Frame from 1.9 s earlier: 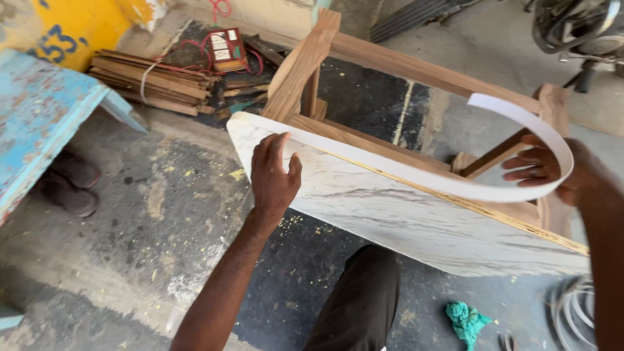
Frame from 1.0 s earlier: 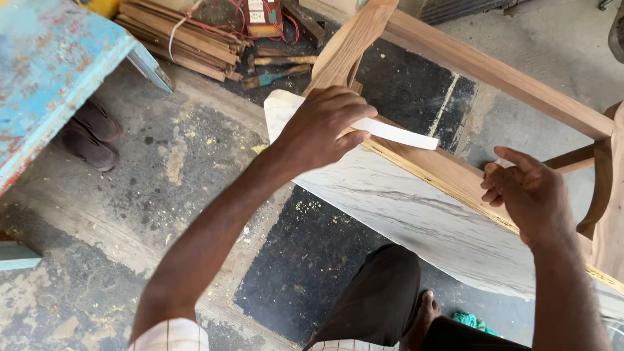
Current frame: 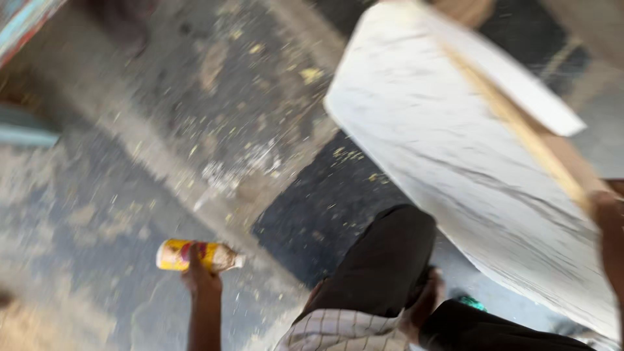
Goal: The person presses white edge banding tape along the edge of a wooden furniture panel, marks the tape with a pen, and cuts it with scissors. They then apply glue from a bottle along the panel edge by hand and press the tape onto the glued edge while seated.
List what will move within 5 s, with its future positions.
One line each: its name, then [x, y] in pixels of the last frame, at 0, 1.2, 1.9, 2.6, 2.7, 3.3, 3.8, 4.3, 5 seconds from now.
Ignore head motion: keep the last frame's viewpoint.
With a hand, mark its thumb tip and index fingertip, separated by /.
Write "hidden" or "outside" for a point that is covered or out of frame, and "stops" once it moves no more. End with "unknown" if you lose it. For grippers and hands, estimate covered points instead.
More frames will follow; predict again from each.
yellow glue bottle: [198, 255] outside outside outside outside outside outside outside outside
white edge banding strip: [497, 68] [497, 68] [590, 0] outside outside outside outside outside outside
left hand: [193, 240]/[193, 241] outside outside outside outside outside outside outside outside

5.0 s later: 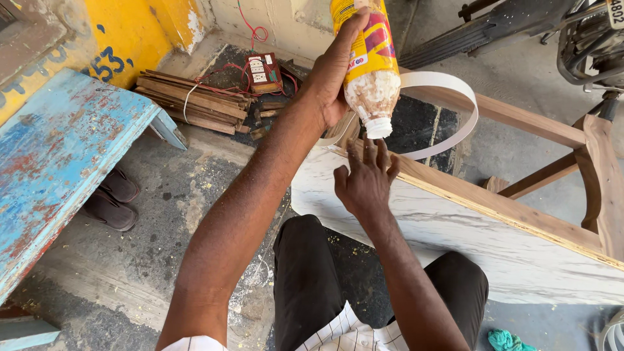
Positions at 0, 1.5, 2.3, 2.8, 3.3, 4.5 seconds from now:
yellow glue bottle: [368, 59] [387, 72] [383, 83] [391, 81] [396, 81] [382, 79]
white edge banding strip: [441, 80] [456, 100] [460, 111] stops
left hand: [359, 17]/[379, 34] [394, 43]/[396, 45] [386, 48]/[395, 59] [393, 50]/[400, 55] [398, 55]/[396, 51] [375, 42]/[390, 58]
right hand: [340, 166]/[348, 140] [395, 203]/[403, 162] [380, 204]/[379, 164] [379, 183]/[372, 146] [399, 208]/[400, 170] [367, 200]/[371, 157]

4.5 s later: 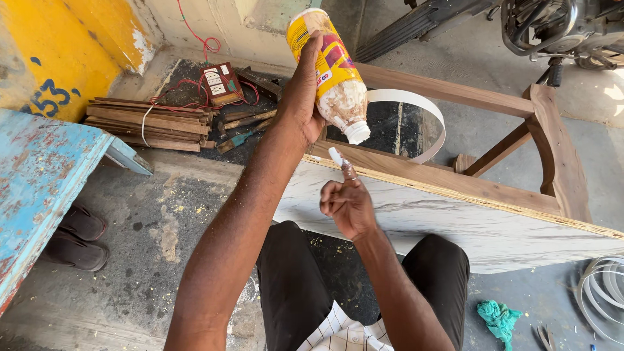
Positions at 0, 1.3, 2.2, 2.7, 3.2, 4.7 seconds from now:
left hand: [314, 38]/[335, 52] [317, 43]/[338, 55] [321, 42]/[341, 60] [321, 41]/[342, 60] [323, 38]/[344, 56] [330, 39]/[344, 56]
right hand: [336, 196]/[334, 153] [328, 205]/[339, 167] [319, 194]/[331, 160] [318, 196]/[336, 163] [306, 202]/[323, 163] [291, 191]/[302, 164]

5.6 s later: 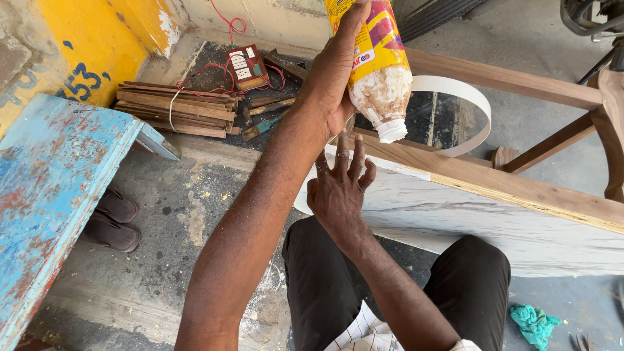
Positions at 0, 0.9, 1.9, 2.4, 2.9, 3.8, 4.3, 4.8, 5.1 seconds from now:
yellow glue bottle: [371, 59] [394, 78] [395, 84] [395, 87] [394, 87] [394, 73] [396, 81] [377, 90] [379, 95]
white edge banding strip: [453, 87] [470, 111] [476, 120] [474, 123] [472, 126] [471, 108] [474, 118] [463, 139] [464, 125]
left hand: [360, 3]/[379, 27] [389, 35]/[401, 51] [396, 43]/[405, 61] [395, 48]/[402, 66] [396, 47]/[402, 65] [389, 29]/[406, 48] [392, 47]/[406, 59] [373, 63]/[388, 72] [375, 46]/[386, 63]
right hand: [323, 182]/[321, 149] [428, 192]/[410, 164] [391, 209]/[414, 179] [391, 191]/[409, 166] [361, 201]/[383, 171] [416, 185]/[406, 168] [499, 222]/[477, 171] outside [498, 302]/[497, 276]

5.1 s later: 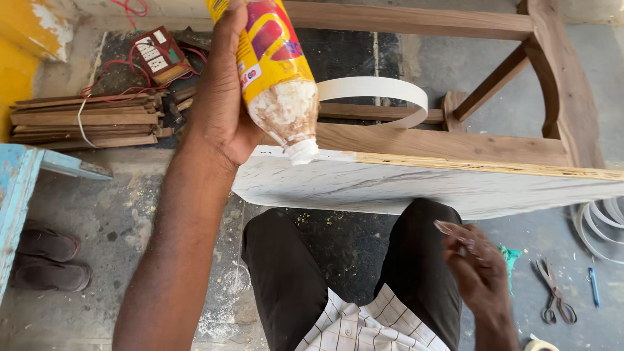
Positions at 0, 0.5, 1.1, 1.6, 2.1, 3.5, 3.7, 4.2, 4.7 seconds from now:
yellow glue bottle: [268, 68] [290, 75] [280, 76] [270, 84] [260, 92] [266, 48] [267, 49] [269, 51] [265, 48]
white edge banding strip: [375, 87] [376, 90] [380, 100] [371, 98] [363, 96] [366, 74] stops
left hand: [230, 5]/[271, 23] [255, 20]/[292, 30] [236, 41]/[269, 39] unknown
right hand: [454, 256]/[449, 232] [343, 196]/[336, 197] [571, 283]/[573, 285] outside [481, 336]/[496, 280] [328, 178]/[320, 139] [322, 180]/[323, 133] [301, 191]/[305, 141] [297, 183]/[305, 137]

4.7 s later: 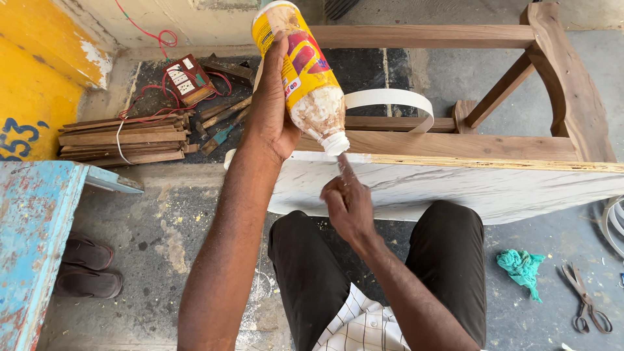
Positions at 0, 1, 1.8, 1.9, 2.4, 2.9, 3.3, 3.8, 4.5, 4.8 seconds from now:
yellow glue bottle: [300, 76] [306, 79] [312, 88] [311, 89] [316, 90] [315, 89] [315, 89] [316, 90] [306, 102] [305, 110]
white edge banding strip: [390, 97] [394, 100] [402, 107] [399, 108] [403, 109] [401, 112] [401, 113] [401, 113] [394, 127] [390, 130]
left hand: [277, 42]/[303, 46] [282, 46]/[307, 48] [290, 56]/[313, 61] [289, 56]/[313, 60] [297, 59]/[316, 67] [293, 59]/[315, 65] [295, 59]/[316, 65] [296, 61]/[317, 66] [293, 74]/[310, 71] [291, 84]/[303, 85]
right hand: [326, 194]/[332, 151] [387, 185]/[379, 155] [374, 173]/[387, 148] [368, 179]/[379, 151] [398, 193]/[408, 163] [386, 191]/[370, 154] [388, 188]/[374, 159] [411, 208]/[399, 187] [560, 217]/[574, 180] [580, 235]/[594, 196]

